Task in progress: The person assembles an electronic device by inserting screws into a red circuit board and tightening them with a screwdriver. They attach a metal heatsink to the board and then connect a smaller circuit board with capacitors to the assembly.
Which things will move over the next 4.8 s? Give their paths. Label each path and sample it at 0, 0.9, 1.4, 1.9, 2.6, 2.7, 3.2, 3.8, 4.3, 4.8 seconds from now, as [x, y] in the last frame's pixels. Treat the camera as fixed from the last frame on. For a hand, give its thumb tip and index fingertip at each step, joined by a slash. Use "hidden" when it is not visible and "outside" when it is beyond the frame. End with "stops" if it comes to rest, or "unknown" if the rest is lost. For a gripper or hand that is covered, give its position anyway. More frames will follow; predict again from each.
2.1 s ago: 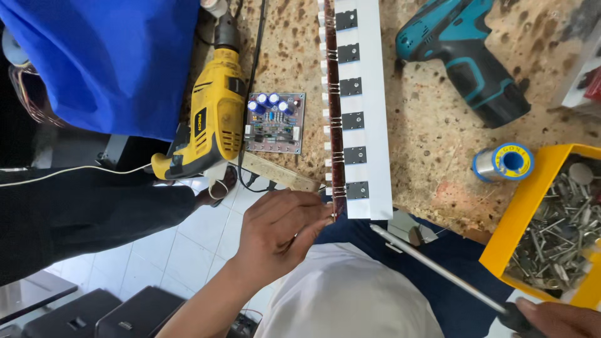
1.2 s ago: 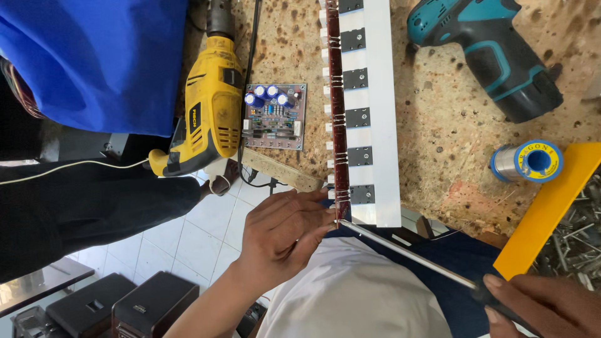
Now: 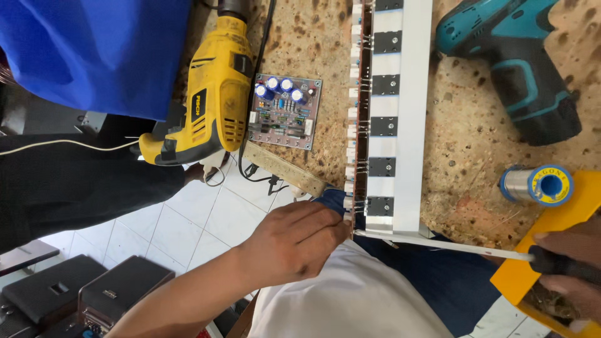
screwdriver with dark blue handle: [516, 255] [500, 257] [498, 255] [565, 257] outside outside outside stops
long silver screw: hidden hidden hidden hidden hidden hidden hidden outside outside [380, 222]
left hand: [342, 231]/[349, 229] [341, 234]/[344, 236] [341, 231]/[340, 237] [340, 254]/[353, 244] outside/[352, 322] outside [340, 297]/[342, 307] [330, 276]/[338, 285] [336, 269]/[339, 265] [357, 223]/[357, 217]
right hand: [546, 277]/[537, 232] [541, 289]/[507, 232] [527, 284]/[489, 231] [584, 292]/[549, 242] outside outside [596, 236]/[595, 250] outside outside [392, 232]/[389, 222]

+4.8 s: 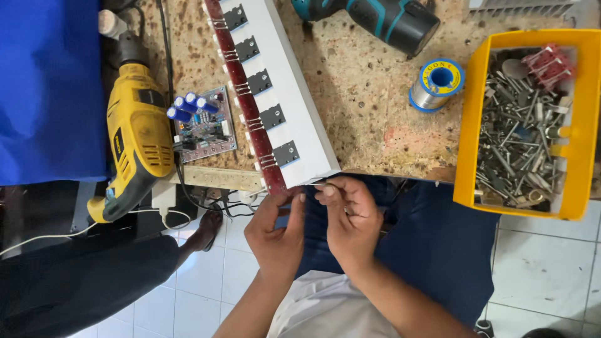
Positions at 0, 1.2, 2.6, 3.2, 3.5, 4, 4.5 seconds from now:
red circuit board with metal heatsink: [265, 80] [265, 80] [265, 80] [265, 80] [254, 54] [260, 78] [264, 82]
left hand: [297, 196]/[297, 191] [291, 192]/[294, 193] [285, 203]/[274, 194] [288, 209]/[299, 147] [303, 184]/[329, 151] [314, 209]/[332, 198] [283, 225]/[273, 205]
right hand: [330, 190]/[329, 184] [317, 190]/[312, 187] [322, 184]/[321, 182] [314, 186]/[310, 185] [316, 187]/[311, 181] [317, 204]/[309, 213] [314, 203]/[302, 204]

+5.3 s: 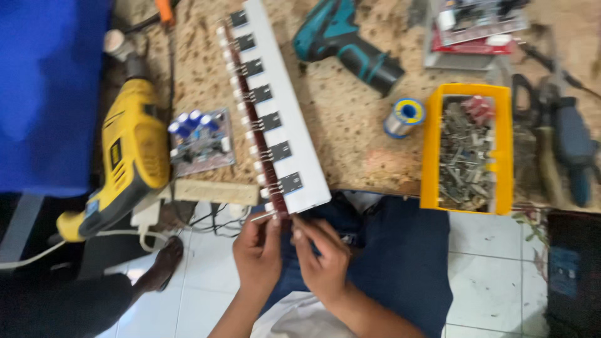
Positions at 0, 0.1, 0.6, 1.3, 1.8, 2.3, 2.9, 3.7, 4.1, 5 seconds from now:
left hand: [273, 220]/[276, 216] [272, 217]/[276, 215] [255, 223]/[260, 221] [291, 249]/[296, 248] [294, 257]/[301, 256] [302, 283]/[308, 278] [311, 301]/[318, 299] [273, 260]/[273, 259] [262, 233]/[262, 235] [255, 229]/[257, 232]
right hand: [301, 231]/[293, 217] [317, 265]/[311, 256] [486, 143]/[477, 146] [455, 150]/[463, 152] [446, 154]/[460, 150] [464, 255]/[461, 253] [312, 303]/[313, 298] [569, 166]/outside [499, 240]/[494, 235] [279, 227]/[273, 220]

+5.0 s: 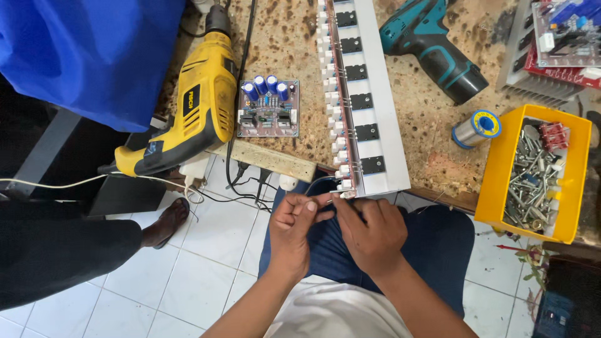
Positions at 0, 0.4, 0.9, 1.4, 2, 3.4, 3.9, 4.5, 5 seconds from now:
red circuit board with metal heatsink: [361, 89] [367, 89] [386, 108] [392, 126] [386, 124] stops
long silver screw: hidden hidden [349, 224] [398, 237] [393, 233] [396, 232] hidden hidden [392, 233]
left hand: [313, 202]/[312, 206] [325, 195]/[322, 198] [337, 212]/[335, 214] [382, 232]/[379, 229] [376, 241]/[374, 236] [409, 235]/[410, 231] [404, 233]/[408, 228] [393, 231]/[398, 231] [385, 233]/[386, 216]
right hand: [337, 206]/[334, 197] [339, 208]/[335, 198] [353, 225]/[354, 218] [392, 236]/[397, 231] [387, 248]/[395, 228] [387, 249]/[366, 255] [398, 241]/[401, 232] [408, 240]/[414, 238] [405, 238]/[401, 225]

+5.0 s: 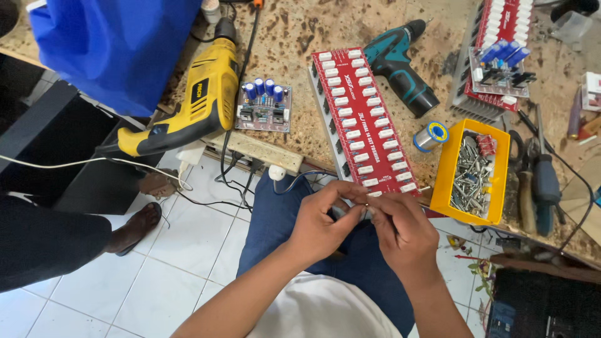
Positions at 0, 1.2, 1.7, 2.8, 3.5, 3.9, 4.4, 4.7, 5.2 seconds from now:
red circuit board with metal heatsink: [362, 122] [362, 122] [362, 122] [362, 122] [362, 128] [362, 130] [357, 136] [351, 145] [351, 147]
long silver screw: [366, 205] [361, 204] [366, 204] [369, 205] [373, 208] [374, 207] [375, 214] [371, 239] [375, 241]
left hand: [360, 207]/[361, 192] [356, 206]/[359, 199] [358, 204]/[360, 198] [365, 206]/[368, 201] [373, 209]/[369, 205] [376, 210]/[374, 202] [375, 216]/[373, 208] [366, 239]/[365, 232] [367, 242]/[369, 232]
right hand: [376, 210]/[373, 199] [370, 208]/[370, 200] [369, 210]/[375, 204] [403, 255]/[411, 211] [420, 214]/[400, 202] [418, 196]/[388, 185] [391, 214]/[357, 201] [379, 219]/[343, 224] [368, 252]/[357, 246]

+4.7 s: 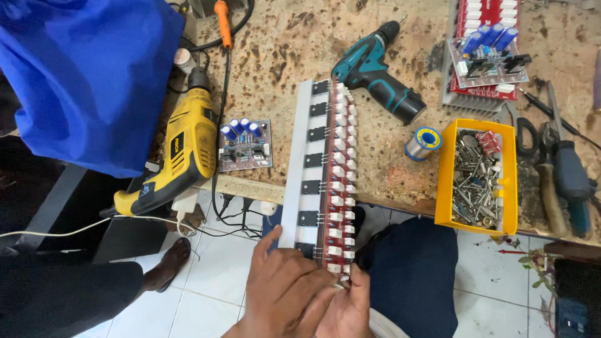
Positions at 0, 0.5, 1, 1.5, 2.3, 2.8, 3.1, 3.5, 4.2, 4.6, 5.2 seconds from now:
red circuit board with metal heatsink: [321, 177] [333, 171] [335, 170] [332, 172] [320, 173] [311, 174] [317, 175] [329, 164] [317, 167] stops
screwdriver with dark blue handle: [564, 150] [564, 150] [564, 150] [564, 150] [564, 150] [561, 148] outside [483, 137] [256, 117] [245, 136] [227, 151]
long silver screw: [339, 286] [352, 284] [350, 282] [294, 277] [269, 261] [259, 253] [267, 256] [275, 254] [267, 256] stops
left hand: [332, 288]/[334, 277] [344, 284]/[343, 275] [337, 278]/[342, 278] [286, 275]/[272, 265] [271, 251]/[282, 261] [268, 259]/[278, 263] [275, 262]/[281, 260] [279, 262]/[290, 257] [269, 262]/[278, 266] stops
right hand: [346, 262]/[315, 267] [369, 279]/[357, 274] [367, 112]/[383, 90] [367, 106]/[378, 97] [404, 135]/[422, 113] [564, 188]/[595, 163] outside unknown

